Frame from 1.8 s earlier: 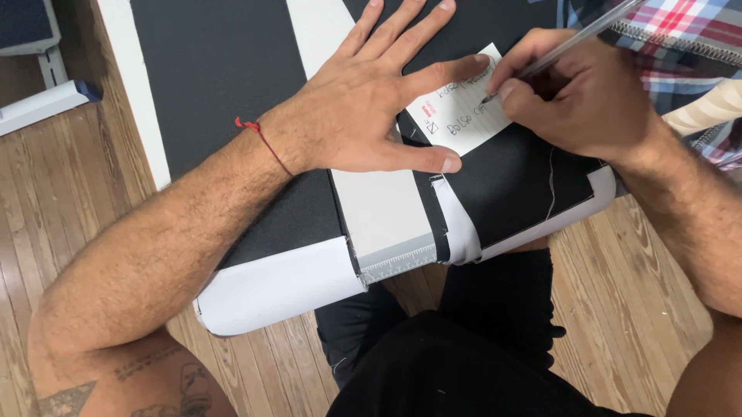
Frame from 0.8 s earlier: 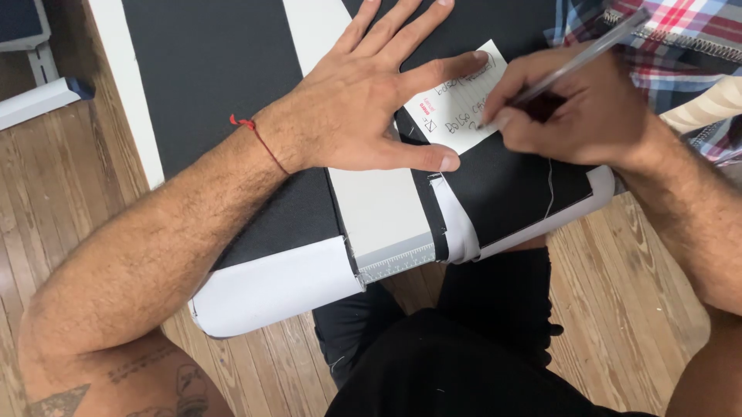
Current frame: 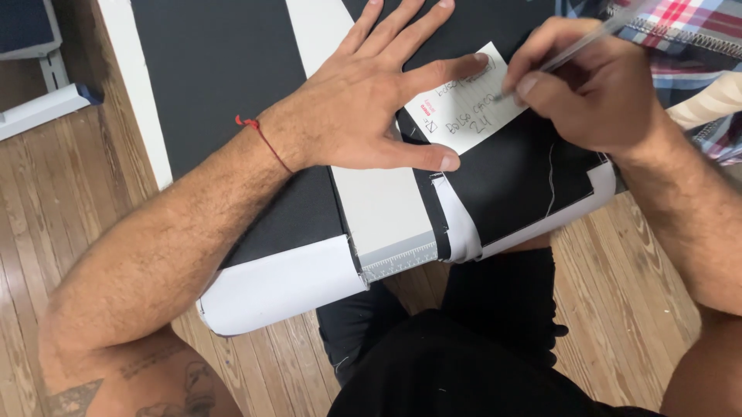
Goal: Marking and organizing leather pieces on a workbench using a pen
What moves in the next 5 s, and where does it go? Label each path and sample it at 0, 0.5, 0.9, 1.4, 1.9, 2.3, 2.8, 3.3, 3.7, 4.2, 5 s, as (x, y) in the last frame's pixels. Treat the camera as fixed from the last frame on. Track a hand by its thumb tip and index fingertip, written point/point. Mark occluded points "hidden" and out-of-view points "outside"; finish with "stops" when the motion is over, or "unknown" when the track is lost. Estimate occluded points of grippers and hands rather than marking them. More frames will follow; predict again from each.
clear ballpoint pen: (568, 53) (716, 338) (662, 195) (547, 101) (553, 88) (560, 86) (567, 85) stops
small white paper note: (463, 101) (470, 81) (472, 70) (464, 97) stops
left hand: (457, 165)/(483, 66) (444, 127)/(462, 16) (473, 108)/(434, 42) (450, 122)/(432, 65) (443, 118)/(430, 62) (444, 122)/(432, 63) (442, 123)/(431, 62) (444, 126)/(428, 61) (445, 128)/(427, 63) (446, 127)/(425, 61) (446, 108)/(434, 66)
right hand: (523, 74)/(510, 82) (629, 327)/(584, 286) (620, 173)/(579, 130) (497, 101)/(517, 76) (490, 100)/(524, 67) (491, 101)/(534, 66) (494, 107)/(536, 75) (496, 107)/(537, 73) (496, 108)/(540, 71) (495, 113)/(538, 73) (493, 108)/(547, 77)

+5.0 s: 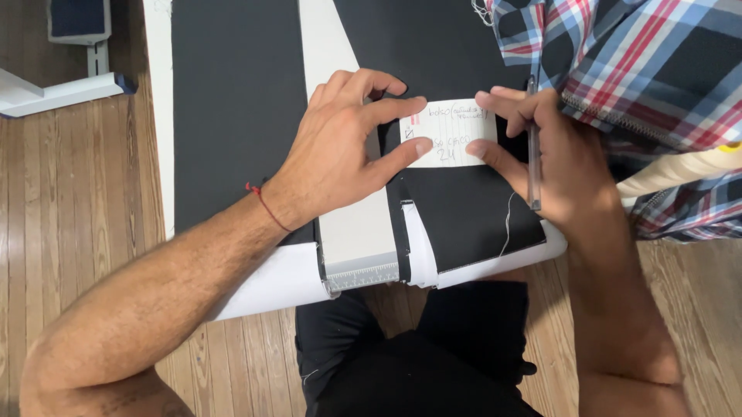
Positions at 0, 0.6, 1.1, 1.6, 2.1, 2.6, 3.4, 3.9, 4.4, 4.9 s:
clear ballpoint pen: (533, 141) (544, 152) (527, 128) (569, 104) (563, 120) (511, 138) (451, 70) (461, 74) (461, 74) hidden
small white paper note: (449, 133) (454, 146) (448, 151) (444, 142) (451, 145) (448, 123) (444, 90) (466, 76) stops
left hand: (427, 144)/(423, 106) (434, 143)/(428, 146) (442, 136)/(438, 145) (408, 123)/(397, 143) (409, 126)/(410, 87) (412, 116)/(428, 68) (407, 109)/(412, 94) (435, 145)/(415, 131) outside outside
right hand: (471, 150)/(520, 130) (465, 144)/(516, 130) (458, 135)/(497, 123) (478, 118)/(525, 116) (485, 117)/(525, 120) (491, 130)/(470, 86) (457, 132)/(447, 100) (471, 172)/(471, 112) (427, 319)/(415, 262) unknown

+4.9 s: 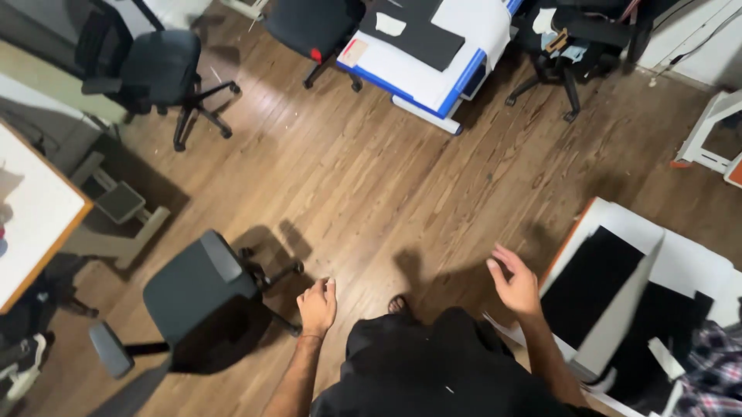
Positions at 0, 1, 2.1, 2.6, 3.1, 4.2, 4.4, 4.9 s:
black leather strip with white ends: hidden hidden outside outside outside (432, 178) (459, 206) (609, 275)
left hand: (333, 281)/(332, 281) (293, 185)/(295, 204) outside outside outside (478, 121)/(487, 124) (514, 149)/(529, 156) (692, 159)/(699, 169)
right hand: (492, 262)/(498, 246) (395, 79)/(380, 80) (453, 35)/(461, 34) unknown

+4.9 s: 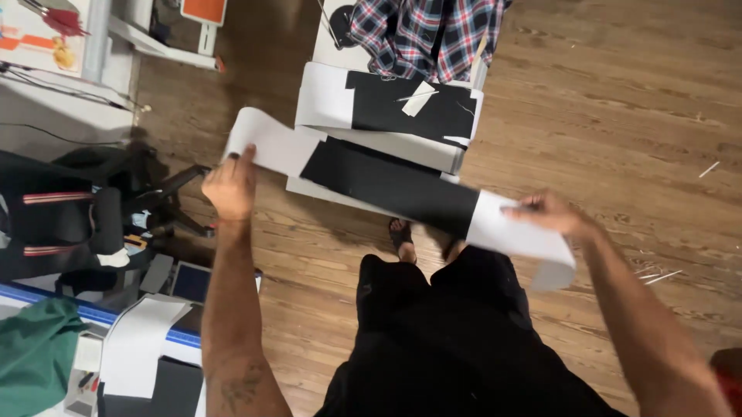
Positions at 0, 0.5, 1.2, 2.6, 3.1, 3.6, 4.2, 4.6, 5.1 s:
clear ballpoint pen: (417, 96) (417, 96) (417, 96) (438, 100) (421, 102) (421, 101) (422, 95) (422, 94) (430, 85)
small white paper note: (419, 98) (419, 98) (427, 81) (397, 102) stops
black leather strip with white ends: (392, 189) (401, 130) (403, 122) stops
left hand: (245, 159)/(254, 148) (289, 138)/(294, 126) (400, 103)/(384, 88) (400, 108)/(394, 95) (401, 115)/(398, 95) stops
right hand: (505, 218)/(511, 219) (488, 129)/(501, 133) (439, 92)/(435, 82) (422, 103)/(418, 102) (409, 105)/(405, 107) (410, 107)/(406, 108) (413, 102)/(409, 102) (414, 100)/(409, 100) (423, 87)/(420, 87)

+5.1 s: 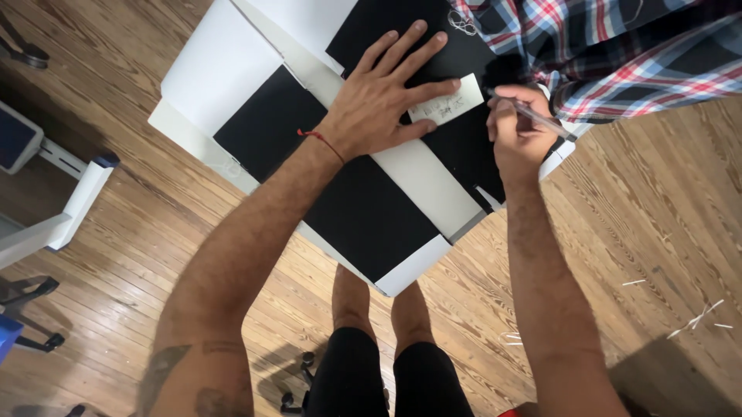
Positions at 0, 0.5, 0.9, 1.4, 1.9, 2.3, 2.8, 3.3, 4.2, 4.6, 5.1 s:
clear ballpoint pen: (531, 115) (480, 71) (443, 112) (443, 112) (388, 102) (449, 79) (460, 65) (460, 65) hidden hidden hidden
small white paper note: (446, 102) (458, 86) (452, 90) (452, 90) (452, 90) (447, 72) (462, 65) (462, 65) (462, 65) (462, 65) hidden
left hand: (436, 123)/(462, 82) (439, 99)/(439, 57) (417, 167)/(405, 138) (385, 330)/(370, 322) (401, 116)/(388, 111) (432, 98)/(428, 81) (451, 104)/(422, 78) (320, 372)/(302, 354) outside outside outside
right hand: (506, 98)/(502, 93) (466, 111)/(489, 121) (465, 189)/(490, 194) (500, 387)/(505, 374) (503, 267)/(512, 232) (456, 119)/(458, 90) (501, 259)/(508, 237) unknown

